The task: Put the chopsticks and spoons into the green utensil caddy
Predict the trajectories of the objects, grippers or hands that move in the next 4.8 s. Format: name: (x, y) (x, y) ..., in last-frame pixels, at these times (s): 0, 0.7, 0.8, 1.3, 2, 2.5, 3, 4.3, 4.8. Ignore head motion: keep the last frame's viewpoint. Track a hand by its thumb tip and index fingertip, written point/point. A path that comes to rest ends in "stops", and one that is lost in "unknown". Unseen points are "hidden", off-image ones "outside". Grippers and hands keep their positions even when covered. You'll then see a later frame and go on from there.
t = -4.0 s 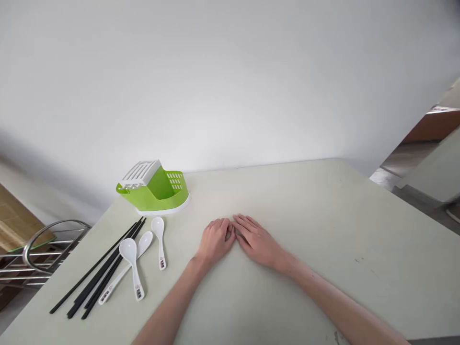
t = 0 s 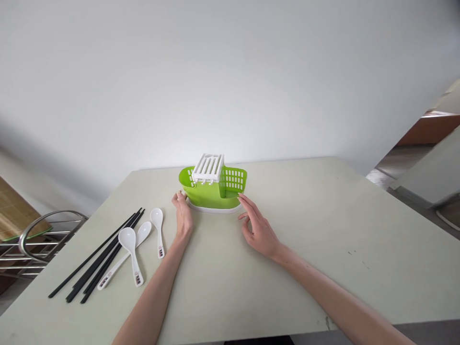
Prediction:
green utensil caddy: hidden (237, 188) (239, 189) (241, 189) (244, 190) (246, 195) stops
white soup spoon: (132, 253) (132, 253) (132, 253) (132, 253) (132, 253) (132, 253) (128, 255) (227, 242) (261, 252)
white soup spoon: (159, 231) (159, 231) (159, 231) (159, 231) (159, 231) (159, 231) (159, 231) (234, 235) (267, 246)
right hand: (247, 223)/(239, 199) (256, 211)/(253, 201) (258, 210)/(255, 201) (259, 210)/(258, 202) (263, 212)/(261, 200) (270, 220)/(272, 193) (277, 234)/(288, 205) (279, 238)/(280, 221) (279, 235)/(274, 229)

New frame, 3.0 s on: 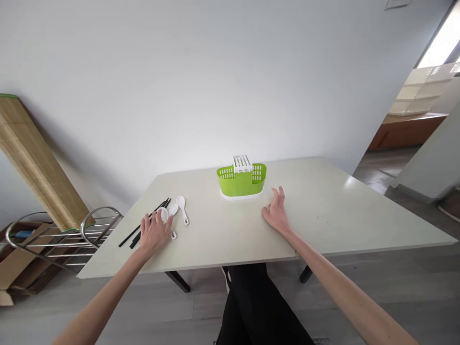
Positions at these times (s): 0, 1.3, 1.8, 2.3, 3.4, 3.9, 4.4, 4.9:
white soup spoon: (167, 219) (230, 211) (252, 215) (245, 215) (270, 208) (269, 217) stops
white soup spoon: (183, 209) (235, 208) (258, 214) (255, 215) (276, 202) (275, 212) stops
pair of black chopsticks: (138, 227) (138, 227) (138, 227) (138, 227) (138, 227) (138, 227) (155, 216) (205, 218)
pair of black chopsticks: (141, 233) (141, 233) (141, 233) (141, 233) (141, 233) (141, 233) (157, 218) (207, 220)
pair of black chopsticks: (155, 223) (155, 223) (155, 223) (155, 223) (155, 223) (155, 223) (160, 219) (210, 220)
left hand: (171, 217)/(161, 210) (227, 224)/(230, 211) (254, 228)/(257, 214) (247, 227)/(249, 213) (279, 226)/(272, 207) (204, 213)/(204, 203) (158, 228)/(156, 217) (208, 235)/(205, 222)
right hand: (266, 208)/(272, 187) (267, 210)/(268, 200) (266, 206)/(264, 205) (264, 207)/(262, 207) (277, 206)/(277, 197) (278, 210)/(279, 199) stops

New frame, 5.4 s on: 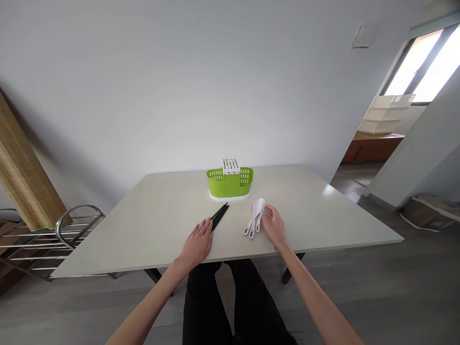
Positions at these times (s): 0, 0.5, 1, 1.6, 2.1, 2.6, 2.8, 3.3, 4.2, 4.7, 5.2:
pair of black chopsticks: (214, 218) (209, 223) (209, 217) (205, 211) (195, 210) (184, 189) (184, 187) (198, 183) (229, 193) (227, 184) (205, 149)
pair of black chopsticks: (216, 219) (209, 228) stops
left hand: (212, 235)/(215, 222) (204, 224)/(205, 220) (204, 225)/(203, 225) (199, 222)/(198, 223) (187, 219)/(186, 225) (185, 203)/(185, 207) (187, 199)/(188, 203) (204, 196)/(202, 202) (238, 211)/(233, 215) (232, 196)/(230, 205) (210, 158)/(207, 163)
right hand: (263, 214)/(264, 205) (264, 214)/(265, 206) (268, 214)/(270, 208) (267, 213)/(269, 208) (265, 214)/(269, 210) (263, 212)/(265, 212) (266, 210)/(267, 211) (220, 215)/(218, 223) (244, 216)/(233, 231) (245, 207)/(234, 219) (261, 179)/(256, 175)

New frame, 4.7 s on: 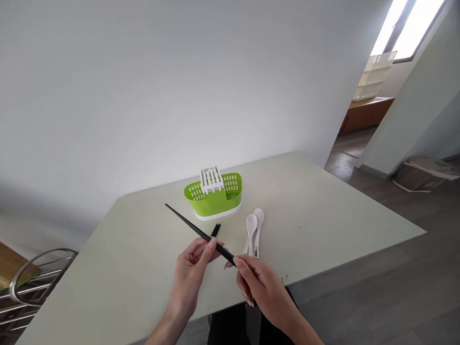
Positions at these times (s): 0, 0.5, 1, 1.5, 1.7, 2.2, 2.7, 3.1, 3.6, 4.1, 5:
pair of black chopsticks: (203, 235) (159, 185) (183, 176) (198, 179) (199, 179) (202, 182) stops
pair of black chopsticks: (213, 234) (213, 234) (213, 234) (213, 234) (213, 234) (213, 234) (213, 234) (213, 234) (198, 264) (196, 265) (162, 250)
left hand: (216, 241)/(217, 249) (176, 188)/(177, 192) (192, 178)/(189, 179) (202, 180)/(199, 182) (204, 181)/(201, 182) (205, 185)/(204, 184) (184, 184)/(183, 185) (195, 243)/(196, 242) (198, 261)/(195, 251) (197, 260)/(197, 253) (159, 253)/(160, 260)
right hand: (237, 258)/(225, 271) (252, 194)/(246, 187) (248, 198)/(237, 196) (250, 202)/(241, 198) (249, 204)/(241, 198) (248, 205)/(240, 198) (248, 205)/(240, 198) (261, 195)/(259, 187) (263, 196)/(263, 190) stops

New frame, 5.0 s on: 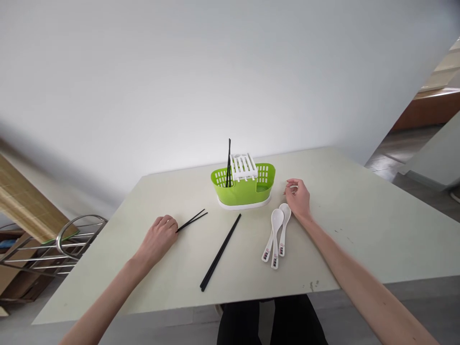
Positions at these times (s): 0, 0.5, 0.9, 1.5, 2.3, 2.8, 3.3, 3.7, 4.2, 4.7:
pair of black chopsticks: (181, 228) (179, 212) (177, 150) (222, 158) (226, 161) stops
pair of black chopsticks: (221, 252) (221, 252) (221, 252) (221, 252) (221, 252) (221, 252) (221, 252) (216, 236) (184, 207) (197, 138)
left hand: (178, 230)/(178, 236) (177, 217)/(177, 221) (190, 158)/(182, 160) (223, 164)/(220, 160) (220, 169)/(221, 165) (213, 195)/(209, 196) (223, 247)/(219, 246) (208, 243)/(209, 251) (179, 212)/(181, 215) (208, 150)/(201, 146)

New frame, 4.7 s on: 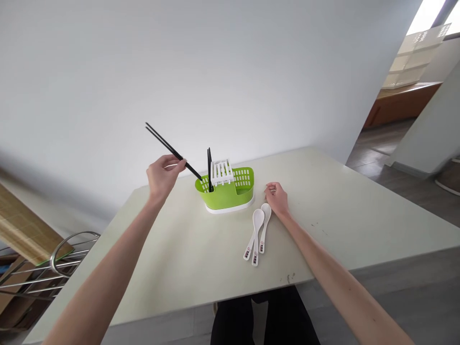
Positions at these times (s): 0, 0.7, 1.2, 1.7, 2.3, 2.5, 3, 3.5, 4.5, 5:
white soup spoon: (257, 236) (257, 236) (257, 236) (257, 236) (257, 236) (255, 233) (240, 228) (182, 169) (197, 188) (203, 183)
pair of black chopsticks: (175, 153) (202, 172) stops
left hand: (186, 163)/(181, 160) (206, 180)/(204, 182) (195, 175)/(190, 174) (203, 221)/(203, 224) (256, 226)/(251, 226) (256, 223)/(251, 228) (243, 215)/(242, 224) (180, 163)/(180, 173) (192, 184)/(192, 189) (183, 187)/(184, 186)

